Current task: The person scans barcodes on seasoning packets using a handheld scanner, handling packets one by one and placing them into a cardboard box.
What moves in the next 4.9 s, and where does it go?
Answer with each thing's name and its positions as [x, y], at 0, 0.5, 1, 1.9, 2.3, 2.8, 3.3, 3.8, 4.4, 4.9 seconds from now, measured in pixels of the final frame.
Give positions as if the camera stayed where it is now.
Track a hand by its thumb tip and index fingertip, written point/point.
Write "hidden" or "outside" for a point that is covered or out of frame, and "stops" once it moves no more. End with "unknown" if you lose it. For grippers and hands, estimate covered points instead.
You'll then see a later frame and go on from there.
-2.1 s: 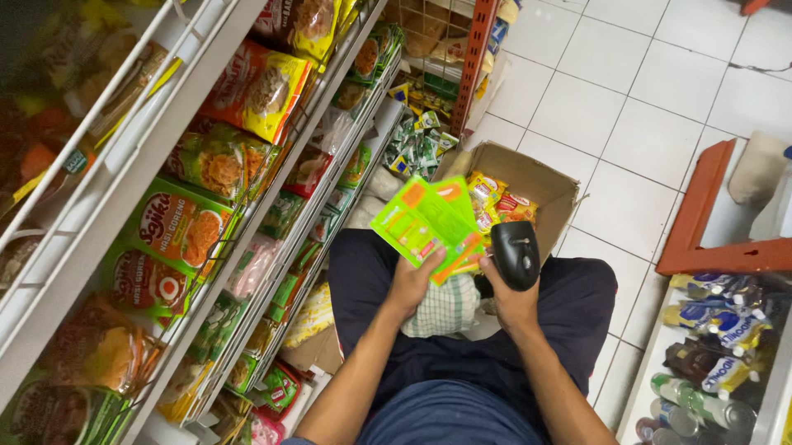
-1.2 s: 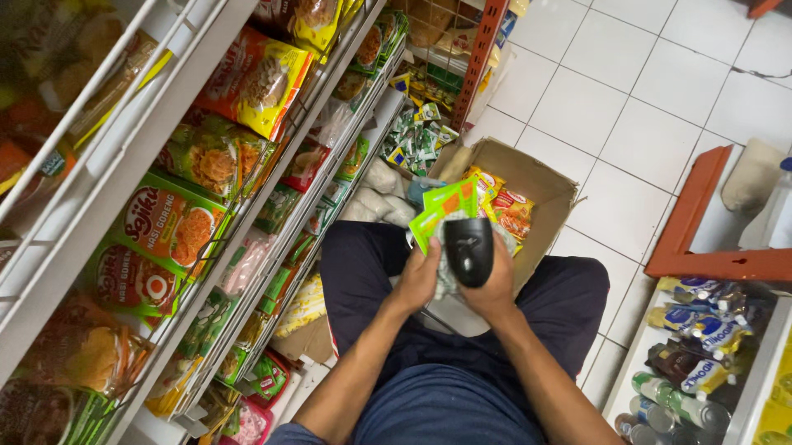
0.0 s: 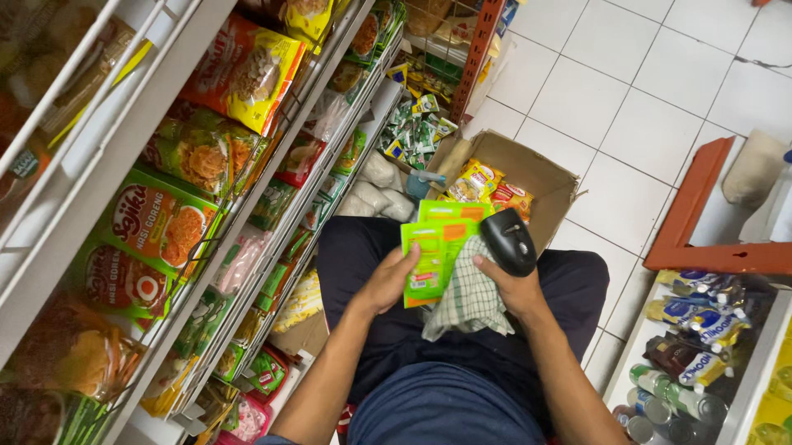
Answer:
black handheld barcode scanner: [507, 241] [506, 235] [448, 265] [508, 233] [481, 240] [473, 236] [474, 245] [527, 229] [531, 218] [503, 233]
green and white checked cloth: [469, 294] [470, 289] [447, 297] [465, 270] [451, 274] [457, 281] [466, 291] [498, 268] [483, 256] [466, 273]
green Sajiku nasi goreng seasoning packets: [436, 245] [439, 234] [429, 222] [433, 244] [436, 257] [428, 250] [426, 249] [399, 236] [434, 234] [412, 219]
left hand: [417, 246]/[440, 245] [427, 240]/[437, 235] [420, 233]/[432, 222] [433, 225]/[437, 209] [437, 235]/[452, 230] [408, 274]/[443, 250] [418, 261]/[429, 246] [375, 247]/[401, 241] [429, 256]/[441, 256] [384, 234]/[418, 223]
right hand: [477, 263]/[489, 236] [477, 258]/[491, 235] [447, 279]/[444, 248] [469, 261]/[481, 235] [446, 257]/[459, 240] [446, 251]/[459, 241] [452, 268]/[460, 251] [494, 251]/[507, 230] [490, 237]/[503, 222] [471, 251]/[485, 235]

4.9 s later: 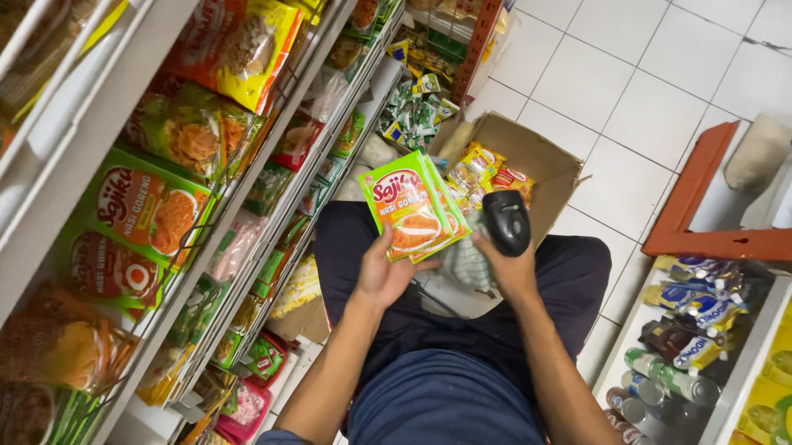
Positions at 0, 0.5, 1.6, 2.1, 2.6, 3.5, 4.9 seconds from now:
black handheld barcode scanner: [506, 222] [475, 271] [545, 223] [505, 227] [448, 261] [586, 217] [449, 249]
green and white checked cloth: [468, 262] [438, 285] [392, 251] [422, 279] [418, 276] [422, 269] [408, 271]
green Sajiku nasi goreng seasoning packets: [413, 206] [423, 207] [493, 218] [423, 200] [406, 196] [410, 199] [415, 183]
left hand: [385, 222]/[420, 211] [401, 217]/[429, 210] [427, 244]/[421, 220] [422, 226]/[421, 209] [421, 220]/[420, 204] [410, 219]/[415, 209] [413, 231]/[404, 207]
right hand: [473, 240]/[488, 224] [458, 303]/[449, 265] [508, 233]/[492, 218] [476, 243]/[485, 238] [431, 286]/[437, 267] [541, 219]/[557, 215] [431, 272]/[439, 268]

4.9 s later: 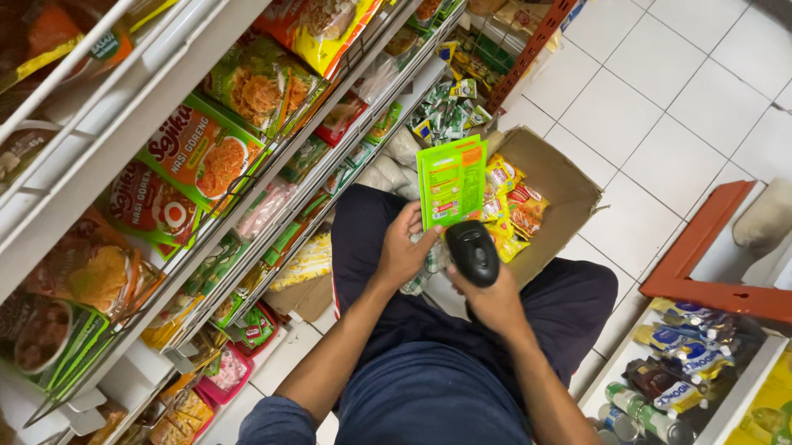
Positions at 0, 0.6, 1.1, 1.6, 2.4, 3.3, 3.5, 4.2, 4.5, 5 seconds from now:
black handheld barcode scanner: [471, 252] [484, 248] [510, 242] [457, 216] [336, 166] [302, 122] [289, 124] [289, 143] [387, 182] [535, 259]
green and white checked cloth: [427, 266] [427, 269] [419, 247] [376, 305] [299, 297] [272, 292] [270, 293] [269, 288] [326, 264] [457, 267]
green Sajiku nasi goreng seasoning packets: [452, 183] [449, 193] [477, 207] [391, 216] [260, 193] [209, 160] stops
left hand: [440, 228]/[436, 204] [435, 231]/[430, 211] [439, 242]/[438, 221] [373, 255]/[374, 236] [250, 244]/[232, 210] [226, 239]/[194, 219] [231, 245]/[185, 220] [244, 235]/[178, 202] [327, 240]/[326, 224] [476, 245]/[478, 240]
right hand: [450, 270]/[458, 269] [454, 258]/[463, 251] [473, 245]/[483, 218] [417, 244]/[433, 210] [309, 209]/[314, 168] [263, 155]/[277, 135] [251, 158]/[264, 139] [261, 182]/[275, 162] [357, 206]/[360, 184] [514, 258]/[516, 258]

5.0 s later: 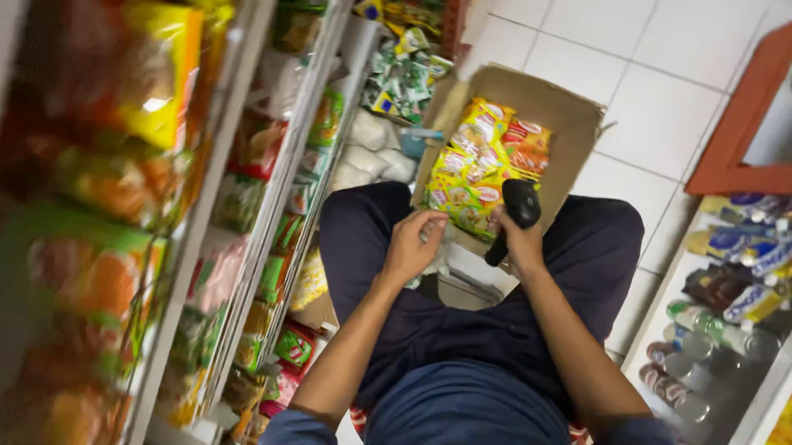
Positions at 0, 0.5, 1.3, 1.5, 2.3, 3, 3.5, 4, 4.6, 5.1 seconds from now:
black handheld barcode scanner: [520, 206] [485, 189] [460, 194] [486, 177] [521, 243] [511, 249] [495, 242] [544, 236] [524, 225] [523, 224]
green and white checked cloth: [429, 253] [422, 240] [421, 239] [425, 241] [451, 295] [440, 301] [441, 303] [427, 324] [426, 310] [416, 287]
green and yellow seasoning packets: [460, 204] [460, 204] [444, 185] [459, 185] [453, 243] [433, 254] [424, 265] [483, 277] [451, 261] [405, 236]
left hand: [442, 224]/[443, 217] [446, 221]/[445, 210] [446, 208]/[444, 200] [445, 209]/[443, 198] [444, 251]/[449, 252] [415, 252]/[432, 253] [426, 260]/[434, 258] [457, 331]/[445, 263] [434, 250]/[442, 241] [394, 228]/[404, 220]
right hand: [497, 213]/[500, 210] [471, 201]/[474, 205] [454, 206]/[462, 196] [474, 192]/[478, 196] [504, 255]/[505, 229] [490, 275]/[496, 257] [464, 260]/[475, 246] [499, 254]/[509, 225] [485, 251]/[498, 227] [495, 246]/[500, 243]

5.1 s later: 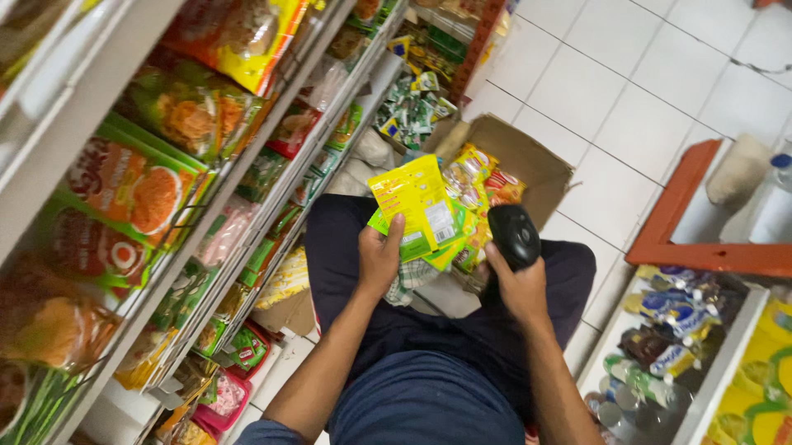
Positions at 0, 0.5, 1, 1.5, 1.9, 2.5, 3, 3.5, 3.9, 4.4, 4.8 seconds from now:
black handheld barcode scanner: [514, 236] [463, 264] [510, 245] [564, 249] [551, 247] [478, 270] [444, 289] [445, 276] [478, 259] [482, 240] [449, 243]
green and white checked cloth: [410, 279] [401, 271] [387, 319] [374, 330] [387, 327] [397, 285] [398, 289] [407, 280] [427, 282] [435, 230] [418, 230]
green and yellow seasoning packets: [421, 213] [408, 202] [431, 257] [431, 262] [439, 271] [406, 216] [408, 221] [405, 203] [399, 198] [411, 198] [405, 205]
left hand: [401, 219]/[409, 218] [394, 213]/[400, 212] [418, 257]/[417, 246] [386, 240]/[403, 248] [406, 252]/[418, 246] [375, 231]/[390, 233] [381, 235]/[397, 236] [375, 226]/[394, 223] [368, 221]/[384, 217] [416, 235]/[420, 237] [403, 238]/[408, 242]
right hand: [487, 252]/[491, 252] [445, 287]/[454, 277] [470, 271]/[482, 250] [519, 260]/[537, 246] [511, 270]/[524, 251] [455, 295]/[459, 288] [431, 318]/[437, 298] [408, 302]/[426, 272] [446, 275]/[459, 266] [443, 252]/[462, 252] [422, 257]/[433, 244]

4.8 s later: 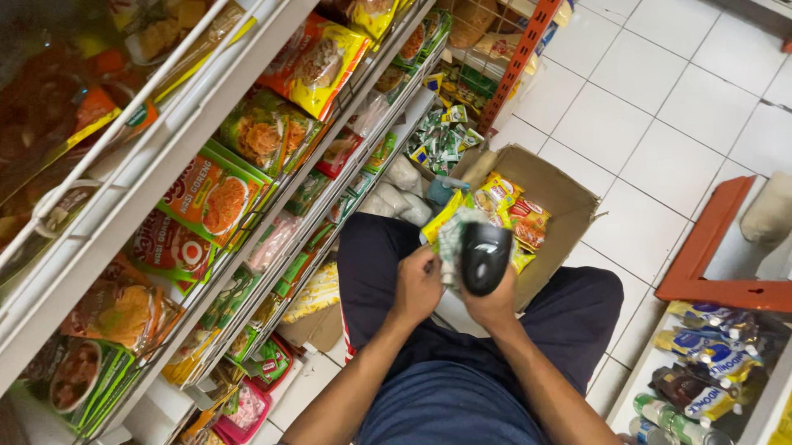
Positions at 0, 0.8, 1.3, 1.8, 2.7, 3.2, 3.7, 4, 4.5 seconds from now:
black handheld barcode scanner: [484, 257] [522, 260] [545, 241] [499, 259] [519, 247] [490, 245] [413, 302] [473, 244] [462, 238]
green and white checked cloth: [454, 244] [482, 234] [507, 243] [460, 256] [425, 279] [404, 294] [405, 304] [406, 310] [383, 316]
green and yellow seasoning packets: [444, 219] [446, 258] [457, 275] [431, 263] [435, 259] [423, 250] [401, 237] [397, 250] [392, 249]
left hand: [441, 250]/[445, 253] [414, 245]/[440, 242] [422, 255]/[456, 251] [400, 238]/[424, 230] [407, 236]/[422, 231] [403, 243]/[408, 236] [406, 253]/[415, 241] [390, 249]/[398, 236] [397, 265]/[397, 253]
right hand: [457, 270]/[468, 257] [489, 280]/[499, 260] [507, 256]/[522, 236] [469, 278]/[481, 263] [480, 263]/[487, 246] [460, 258]/[473, 250] [411, 303]/[411, 273] [445, 264]/[456, 245] [430, 266]/[440, 252]

